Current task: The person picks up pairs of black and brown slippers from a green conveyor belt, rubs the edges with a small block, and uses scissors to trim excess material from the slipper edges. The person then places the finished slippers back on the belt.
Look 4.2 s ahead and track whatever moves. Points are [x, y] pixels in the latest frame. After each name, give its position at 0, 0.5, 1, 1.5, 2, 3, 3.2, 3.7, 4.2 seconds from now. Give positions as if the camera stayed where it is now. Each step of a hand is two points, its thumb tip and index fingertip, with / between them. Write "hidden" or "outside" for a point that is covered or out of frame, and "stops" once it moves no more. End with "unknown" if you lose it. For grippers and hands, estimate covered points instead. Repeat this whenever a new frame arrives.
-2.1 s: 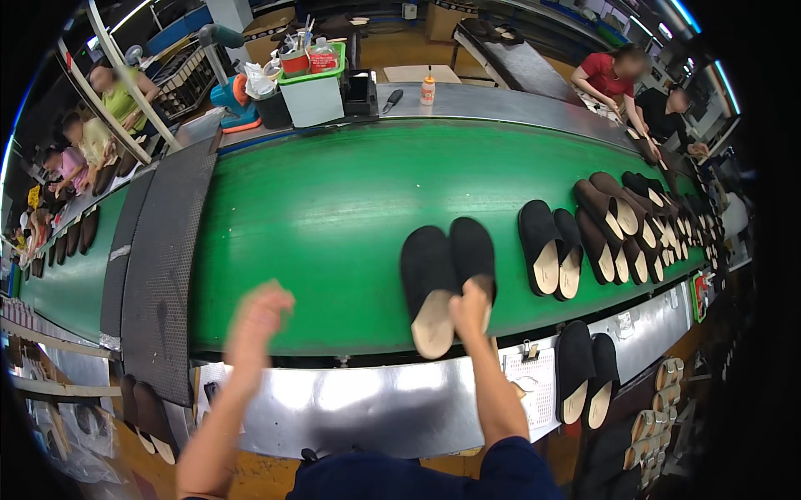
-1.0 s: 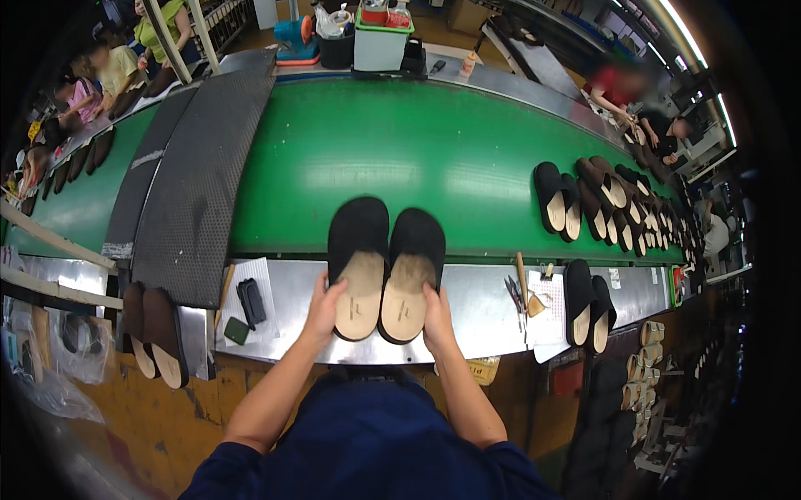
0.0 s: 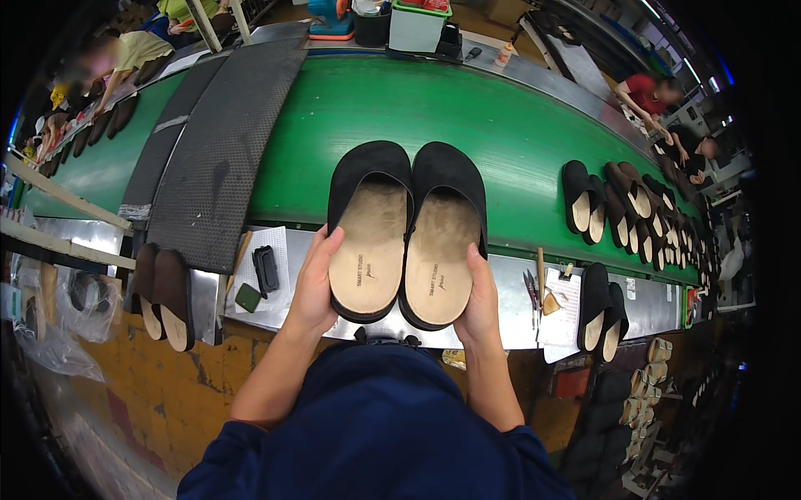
black slipper with tan insole: [369, 231] [370, 234] [372, 234] [360, 210] [382, 235] [381, 241] [379, 238] [338, 231] [327, 218]
black slipper with tan insole: [444, 235] [442, 238] [436, 247] [420, 229] [452, 248] [454, 247] [456, 249] [407, 253] [368, 251]
left hand: [336, 232]/[354, 222] [334, 223]/[368, 220] [332, 223]/[363, 222] [353, 254]/[379, 253] [387, 273]/[407, 268] [390, 280]/[408, 274] [387, 281]/[405, 274] [350, 275]/[371, 270] [364, 297]/[357, 269]
right hand: [474, 246]/[449, 233] [480, 241]/[447, 230] [473, 247]/[458, 245] [431, 257]/[404, 248] [437, 275]/[416, 270] [440, 279]/[418, 274] [431, 283]/[413, 274] [419, 288]/[450, 248] [536, 295]/[552, 310]

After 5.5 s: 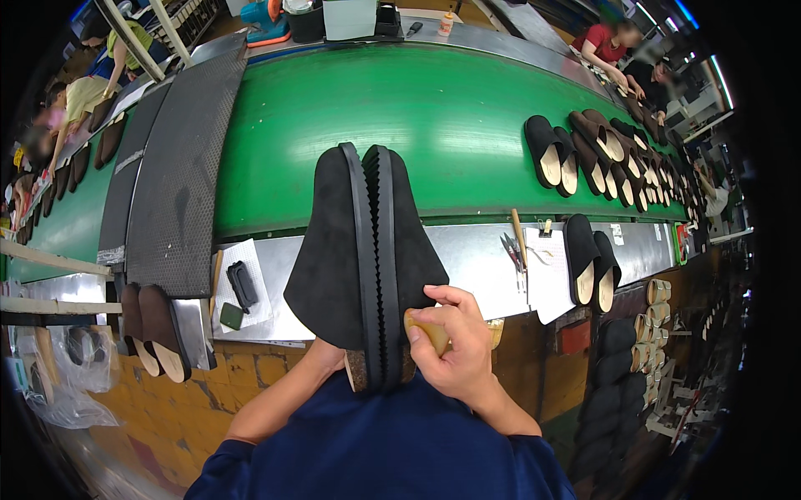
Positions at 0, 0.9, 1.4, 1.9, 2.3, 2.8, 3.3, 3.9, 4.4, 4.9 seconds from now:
small yellow rubber block: [428, 330] [419, 325] [451, 255] [436, 268] [427, 287] [438, 272] [452, 256] [423, 307] [417, 311] [424, 319]
right hand: [416, 325]/[420, 312] [413, 320]/[415, 309] [438, 270]/[457, 236] [424, 278]/[450, 234] [415, 292]/[434, 260] [422, 280]/[441, 244] [444, 266]/[474, 228] [416, 306]/[425, 299] [416, 314]/[424, 308] [413, 333]/[420, 326]

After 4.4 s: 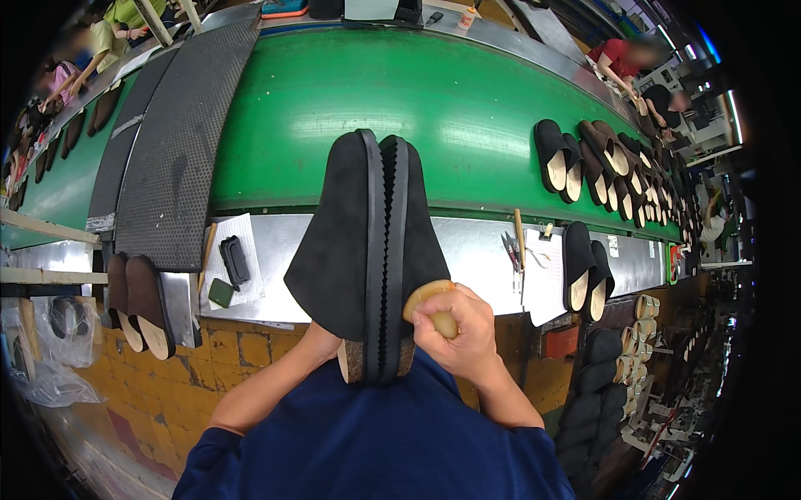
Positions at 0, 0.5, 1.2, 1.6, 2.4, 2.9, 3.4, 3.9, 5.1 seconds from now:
black slipper with tan insole: [338, 252] [333, 249] [351, 243] [361, 239] [324, 244] [332, 242] [359, 234] [359, 219] [372, 204]
black slipper with tan insole: [413, 252] [409, 252] [424, 233] [432, 222] [403, 238] [403, 234] [418, 268] [401, 258] [401, 258]
small yellow rubber block: [431, 305] [435, 313] [455, 296] [386, 274] [478, 229] [452, 238] [438, 243] hidden hidden
right hand: [423, 307]/[432, 301] [417, 325]/[426, 319] [438, 305]/[452, 285] [373, 290]/[383, 270] [477, 234]/[477, 228] [383, 276]/[379, 260] [435, 256]/[433, 244] [364, 304]/[369, 236] [336, 304]/[360, 237]

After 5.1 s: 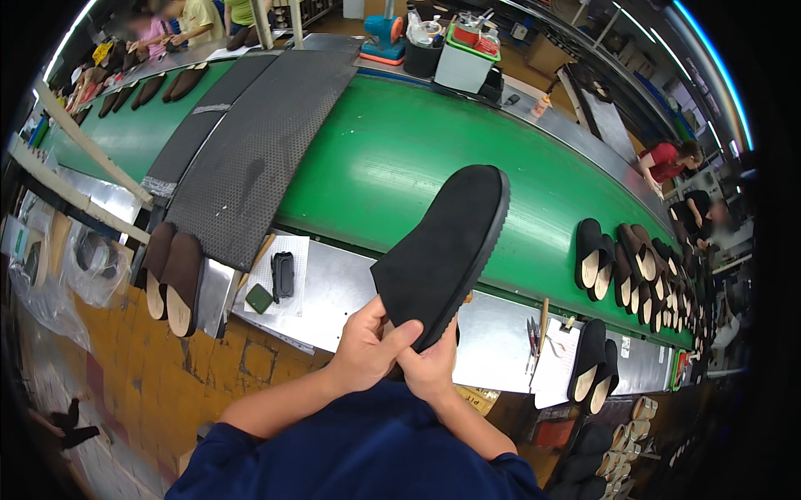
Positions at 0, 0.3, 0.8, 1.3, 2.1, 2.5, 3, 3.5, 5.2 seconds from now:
black slipper with tan insole: [441, 265] [404, 276] [409, 336] [400, 315] [390, 291] [384, 297] [384, 297] [384, 297] [382, 291]
small yellow rubber block: hidden [471, 295] [440, 327] [448, 327] [486, 341] stops
left hand: [391, 300]/[413, 297] [367, 284]/[395, 276] [388, 318]/[408, 336] unknown
right hand: [387, 340]/[423, 290] [438, 323]/[465, 293] [420, 332]/[441, 326] [423, 340]/[444, 343] [489, 336]/[503, 332] [450, 348]/[465, 339] [454, 342]/[461, 341] [457, 343]/[464, 342] [451, 333]/[452, 330]

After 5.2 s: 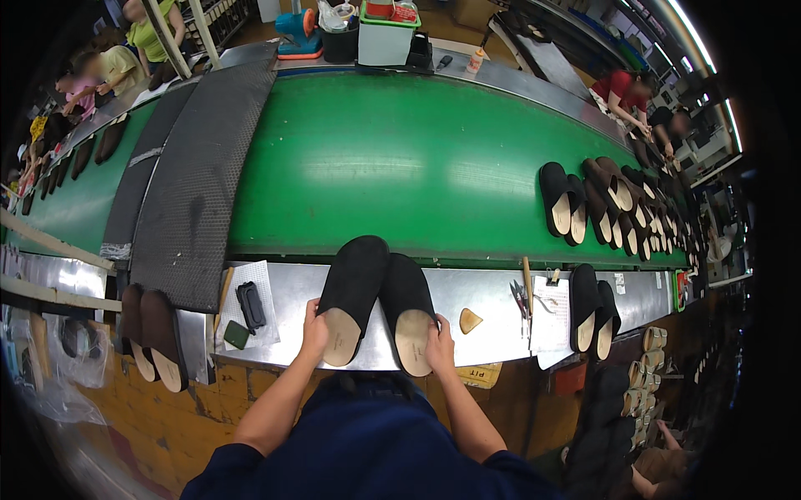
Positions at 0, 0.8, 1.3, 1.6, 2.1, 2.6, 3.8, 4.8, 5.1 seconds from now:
black slipper with tan insole: [350, 297] [353, 302] [353, 300] [348, 294] [333, 276] [348, 274] [350, 274] [337, 274] [340, 271]
black slipper with tan insole: [409, 312] [429, 305] [453, 297] [454, 293] [451, 278] [462, 277] [460, 301] [467, 303] [472, 304]
left hand: [326, 310]/[329, 302] [359, 345]/[371, 326] [348, 336]/[349, 304] [344, 334]/[336, 296] [330, 325]/[304, 299] [330, 326]/[304, 298] [294, 266]/[320, 248] [274, 260]/[305, 249] [272, 259]/[305, 253]
right hand: [434, 320]/[435, 316] [397, 335]/[388, 329] [428, 323]/[433, 308] [434, 325]/[445, 303] [454, 322]/[483, 298] [454, 327]/[485, 301] [474, 317]/[423, 303] [471, 328]/[438, 289] [476, 328]/[443, 290]

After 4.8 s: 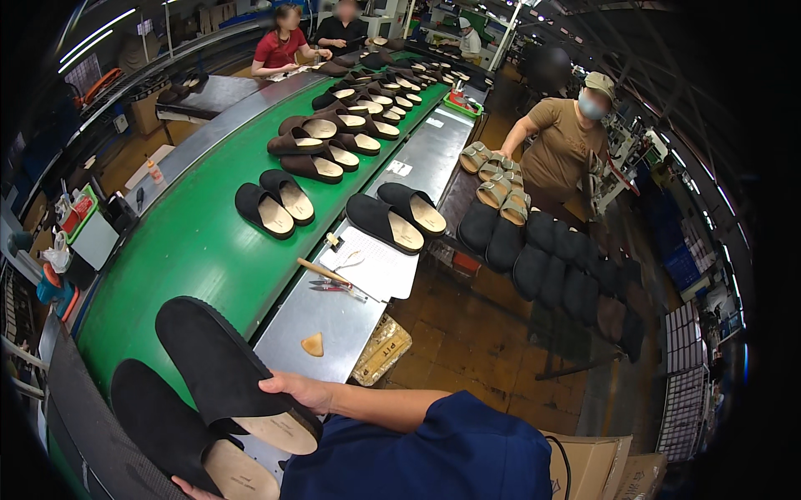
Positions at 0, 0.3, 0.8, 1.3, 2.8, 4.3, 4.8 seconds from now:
black slipper with tan insole: [182, 437] [182, 434] [193, 430] [196, 425] [160, 446] [190, 449] [189, 472]
black slipper with tan insole: [235, 375] [240, 371] [252, 371] [241, 371] [249, 320] [270, 378] [270, 378]
small scissors: [330, 285] [330, 285] [330, 285] [330, 285] [330, 285] [330, 285] [302, 290]
left hand: [166, 462]/[177, 435] [166, 462]/[180, 437] [186, 467]/[194, 435] [212, 453]/[190, 429] [160, 462]/[152, 444] [208, 455]/[195, 440] [199, 479]/[186, 472]
right hand: [259, 383]/[232, 377] [263, 378]/[237, 374] [272, 375]/[258, 384] [265, 392]/[251, 366] [265, 320]/[242, 308] [339, 301]/[339, 289] [300, 295]/[297, 276]

